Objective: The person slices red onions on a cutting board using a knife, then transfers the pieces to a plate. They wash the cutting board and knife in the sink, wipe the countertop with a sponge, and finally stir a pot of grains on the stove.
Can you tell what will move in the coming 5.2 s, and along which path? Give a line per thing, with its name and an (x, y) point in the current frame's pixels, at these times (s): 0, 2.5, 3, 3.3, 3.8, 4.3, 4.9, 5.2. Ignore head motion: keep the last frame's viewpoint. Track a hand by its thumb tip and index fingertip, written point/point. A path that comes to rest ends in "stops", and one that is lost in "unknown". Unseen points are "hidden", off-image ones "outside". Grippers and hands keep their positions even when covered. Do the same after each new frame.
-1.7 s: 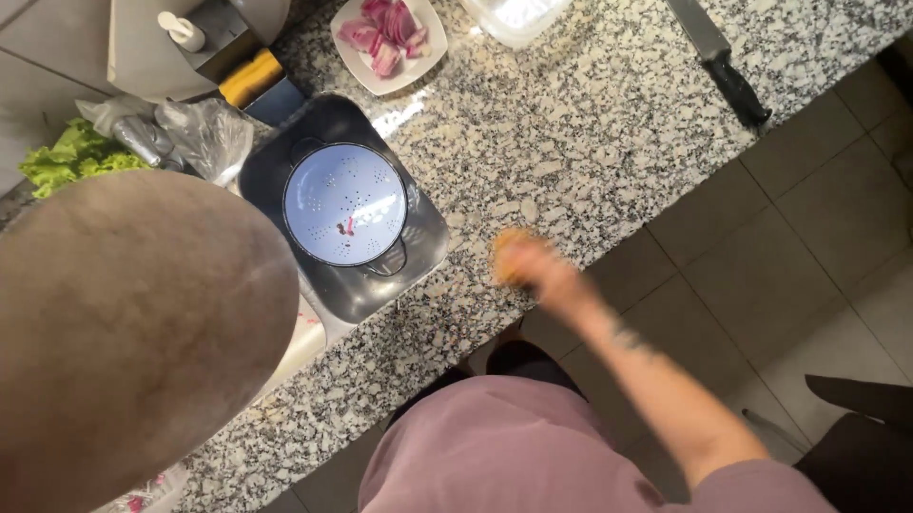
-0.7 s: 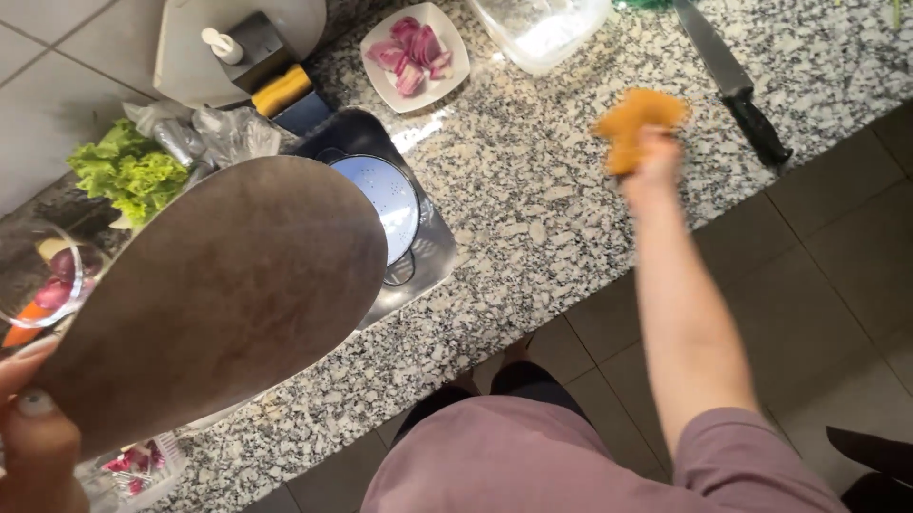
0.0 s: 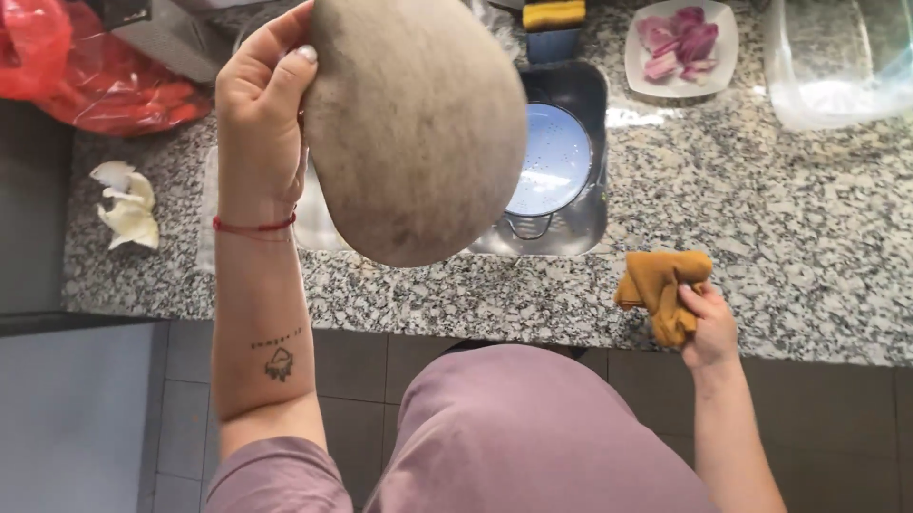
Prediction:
round gray cutting board: (414, 125) (428, 179) outside (846, 259) (770, 253) stops
orange cleaning cloth: (662, 289) outside (833, 402) outside (507, 195) (342, 117) (255, 132) (249, 107)
left hand: (309, 52)/(320, 7) (378, 167)/(406, 112) outside (756, 236)/(768, 238) (496, 208)/(479, 180) (306, 121)/(296, 101) (224, 135)/(206, 122) (233, 127)/(213, 122)
right hand: (682, 285)/(675, 267) (904, 296)/outside (839, 423)/(867, 401) outside (483, 246)/(484, 195) (470, 222)/(463, 214) (435, 214)/(431, 211) (456, 221)/(449, 214)

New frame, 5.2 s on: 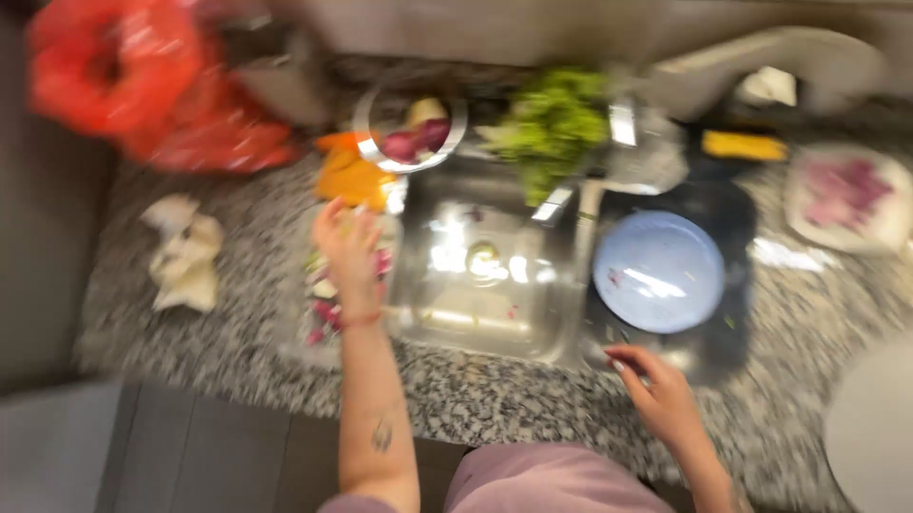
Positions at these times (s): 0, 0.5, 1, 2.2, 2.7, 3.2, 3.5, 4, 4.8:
left hand: (363, 214)/(339, 204) (704, 421)/(701, 386) outside outside outside outside outside outside outside
right hand: (621, 367)/(607, 354) (801, 472)/(796, 452) outside outside outside outside outside outside outside

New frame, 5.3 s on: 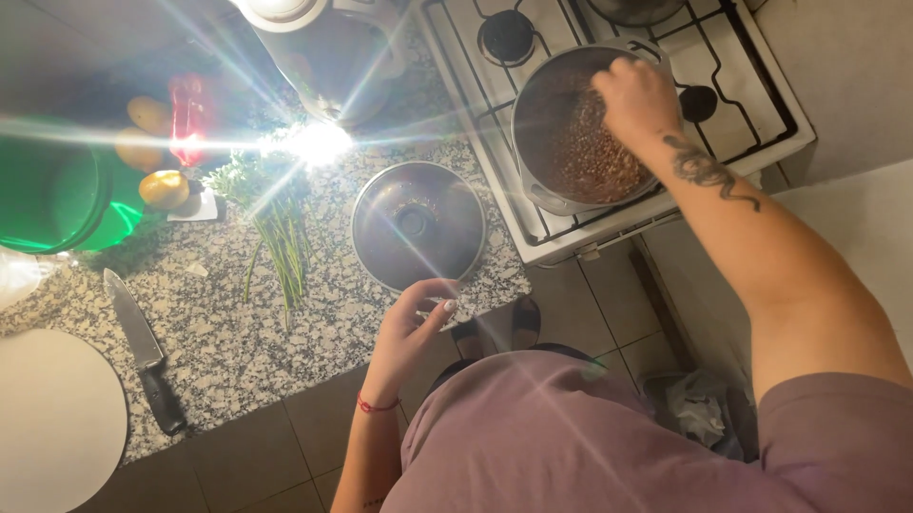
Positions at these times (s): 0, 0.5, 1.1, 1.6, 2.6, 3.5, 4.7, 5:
metal spoon with wooden handle: (593, 103) (614, 163) (603, 160) (644, 140) (647, 155) (603, 163) (511, 213) (396, 226)
left hand: (455, 299)/(458, 291) (465, 299)/(464, 302) (465, 309)/(464, 309) (464, 316)/(473, 301) (453, 323)/(461, 310) (463, 318)/(471, 303) (505, 251)/(503, 235) (388, 234)/(393, 231)
right hand: (614, 92)/(605, 90) (632, 158)/(624, 156) (642, 155)/(633, 149) (709, 133)/(675, 125) (682, 152)/(652, 154) (621, 165)/(613, 164) (512, 260)/(519, 230) (417, 230)/(410, 203)

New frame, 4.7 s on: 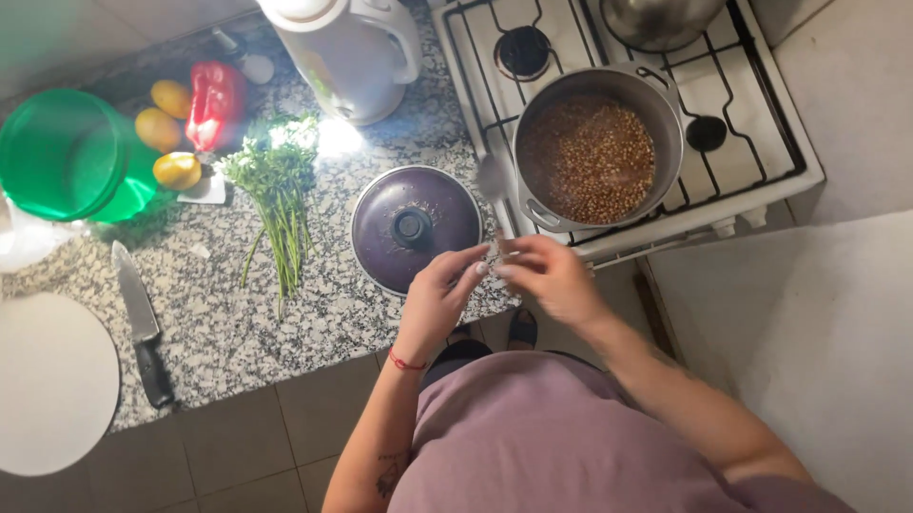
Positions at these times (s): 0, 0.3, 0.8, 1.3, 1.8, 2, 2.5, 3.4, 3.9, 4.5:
purple pot lid: (415, 229) (415, 229) (415, 229) (415, 229) (415, 229) (415, 229) (415, 229) (410, 227) (400, 224) (556, 164)
metal spoon with wooden handle: (496, 225) (385, 227) (299, 231) (307, 176) (415, 148) (445, 148) (491, 151) (724, 164) (628, 281) (728, 281)
left hand: (485, 262)/(487, 246) (375, 234)/(382, 232) (293, 252)/(309, 255) (304, 197)/(327, 206) (353, 120)/(355, 133) (351, 126)/(365, 126) (357, 119)/(358, 125) (413, 236)/(407, 206) (399, 229)/(388, 201) (580, 169)/(577, 131)
right hand: (494, 272)/(505, 242) (403, 234)/(399, 206) (411, 42)/outside (313, 178)/(319, 178) (409, 149)/(399, 163) (442, 155)/(432, 163) (498, 166)/(506, 141) (711, 191)/(730, 173) (600, 277)/(625, 280) (679, 274)/(694, 290)

